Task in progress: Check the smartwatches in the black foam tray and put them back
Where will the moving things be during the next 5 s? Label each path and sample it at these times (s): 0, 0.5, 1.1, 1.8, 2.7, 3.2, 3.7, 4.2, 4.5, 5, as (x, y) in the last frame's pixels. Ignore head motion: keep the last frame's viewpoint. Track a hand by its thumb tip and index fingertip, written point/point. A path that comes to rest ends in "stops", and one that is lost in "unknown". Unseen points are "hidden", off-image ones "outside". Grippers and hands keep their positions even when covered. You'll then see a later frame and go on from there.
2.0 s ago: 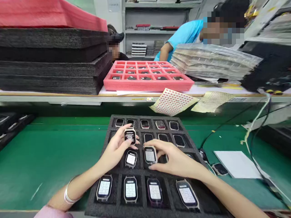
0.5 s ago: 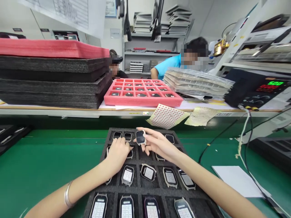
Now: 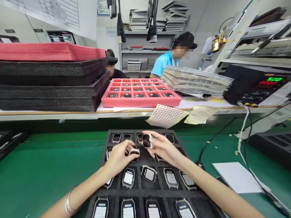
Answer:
silver square smartwatch: (147, 140) (151, 148) (148, 140) (147, 145) (149, 148) (149, 148) (148, 146) stops
silver square smartwatch: (134, 153) (135, 147) (133, 143) (133, 150) (133, 150) (132, 149) (134, 145) (136, 146) stops
left hand: (138, 153)/(135, 147) (139, 139)/(138, 138) (140, 145)/(137, 131) (138, 154)/(141, 143) (138, 154)/(140, 143) (136, 152)/(138, 141) (135, 145)/(137, 136) (135, 146)/(139, 138) (137, 146)/(139, 138) (138, 144)/(140, 140)
right hand: (151, 140)/(143, 132) (152, 146)/(144, 136) (152, 139)/(143, 132) (149, 146)/(142, 140) (151, 150)/(143, 142) (153, 150)/(144, 142) (150, 143)/(142, 139) (149, 145)/(142, 136) (147, 146)/(142, 136) (150, 140)/(143, 133)

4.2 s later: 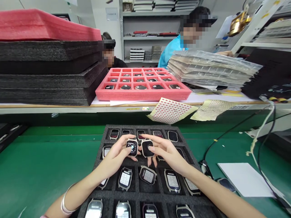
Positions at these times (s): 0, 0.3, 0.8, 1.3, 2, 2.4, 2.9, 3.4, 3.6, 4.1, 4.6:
silver square smartwatch: (148, 148) (147, 148) (148, 146) (149, 144) (146, 144) (140, 139) (143, 146) (143, 148) (143, 149) stops
silver square smartwatch: (132, 148) (132, 148) (131, 149) (131, 149) (123, 152) (123, 152) hidden hidden hidden hidden hidden
silver square smartwatch: (114, 134) (114, 134) (114, 134) (114, 134) (115, 131) (120, 139) (125, 145) (124, 149) (125, 150) (123, 149) (122, 148)
left hand: (132, 146)/(137, 137) (135, 147)/(137, 137) (135, 145)/(138, 140) (137, 158)/(135, 136) (118, 132)/(114, 133) (123, 135)/(127, 129) (131, 148)/(131, 134) (130, 152)/(132, 139) (130, 153)/(133, 140) (130, 152)/(132, 138) (128, 150)/(129, 136)
right hand: (148, 145)/(141, 134) (146, 147)/(141, 135) (150, 140)/(143, 131) (152, 137)/(143, 130) (148, 143)/(141, 134) (143, 137)/(136, 125) (146, 145)/(138, 133) (144, 149)/(136, 135) (145, 148)/(137, 137) (147, 151)/(137, 139) (147, 150)/(137, 138)

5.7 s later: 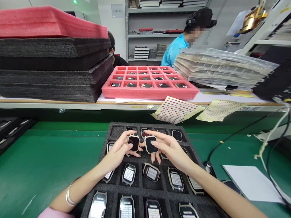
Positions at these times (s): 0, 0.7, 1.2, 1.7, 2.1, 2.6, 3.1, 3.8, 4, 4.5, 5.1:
silver square smartwatch: (151, 144) (149, 145) (148, 148) (150, 152) (152, 152) (151, 152) (150, 149) (152, 147) (152, 148) (150, 150) (151, 151)
silver square smartwatch: (133, 143) (128, 146) (129, 147) (129, 148) (129, 150) (130, 149) (130, 146) (133, 145) (133, 145) (131, 151) (129, 149)
left hand: (134, 143)/(137, 133) (134, 148)/(136, 137) (135, 150)/(137, 137) (134, 151)/(137, 139) (135, 151)/(138, 140) (135, 151)/(138, 139) (137, 149)/(137, 133) (134, 144)/(138, 134) (135, 144)/(138, 135) (136, 155)/(140, 142) (135, 152)/(138, 140)
right hand: (151, 141)/(144, 131) (151, 147)/(144, 137) (150, 149)/(142, 137) (154, 155)/(143, 141) (156, 156)/(145, 143) (154, 154)/(143, 142) (154, 148)/(143, 135) (152, 143)/(144, 133) (150, 145)/(144, 133) (153, 150)/(143, 139) (155, 153)/(143, 141)

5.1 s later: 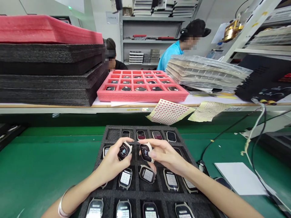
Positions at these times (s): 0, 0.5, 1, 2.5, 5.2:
silver square smartwatch: (146, 152) (151, 156) (168, 165) (145, 147) (139, 154)
silver square smartwatch: (125, 151) (124, 152) (125, 154) (129, 147) (123, 150)
left hand: (130, 154)/(133, 141) (132, 154)/(133, 143) (137, 155)/(130, 143) (129, 147)/(133, 138) (130, 155)/(131, 139)
right hand: (149, 154)/(138, 142) (152, 157)/(140, 143) (162, 166)/(144, 147) (145, 145)/(139, 136) (144, 150)/(137, 139)

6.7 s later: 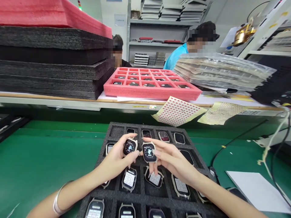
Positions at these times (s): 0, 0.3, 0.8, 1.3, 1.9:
left hand: (137, 150)/(137, 135) (133, 143)/(138, 136) (133, 146)/(139, 138) (134, 149)/(138, 137) (136, 144)/(138, 138)
right hand: (153, 149)/(143, 138) (151, 145)/(145, 138) (150, 149)/(144, 138) (148, 160)/(144, 140) (169, 153)/(166, 151)

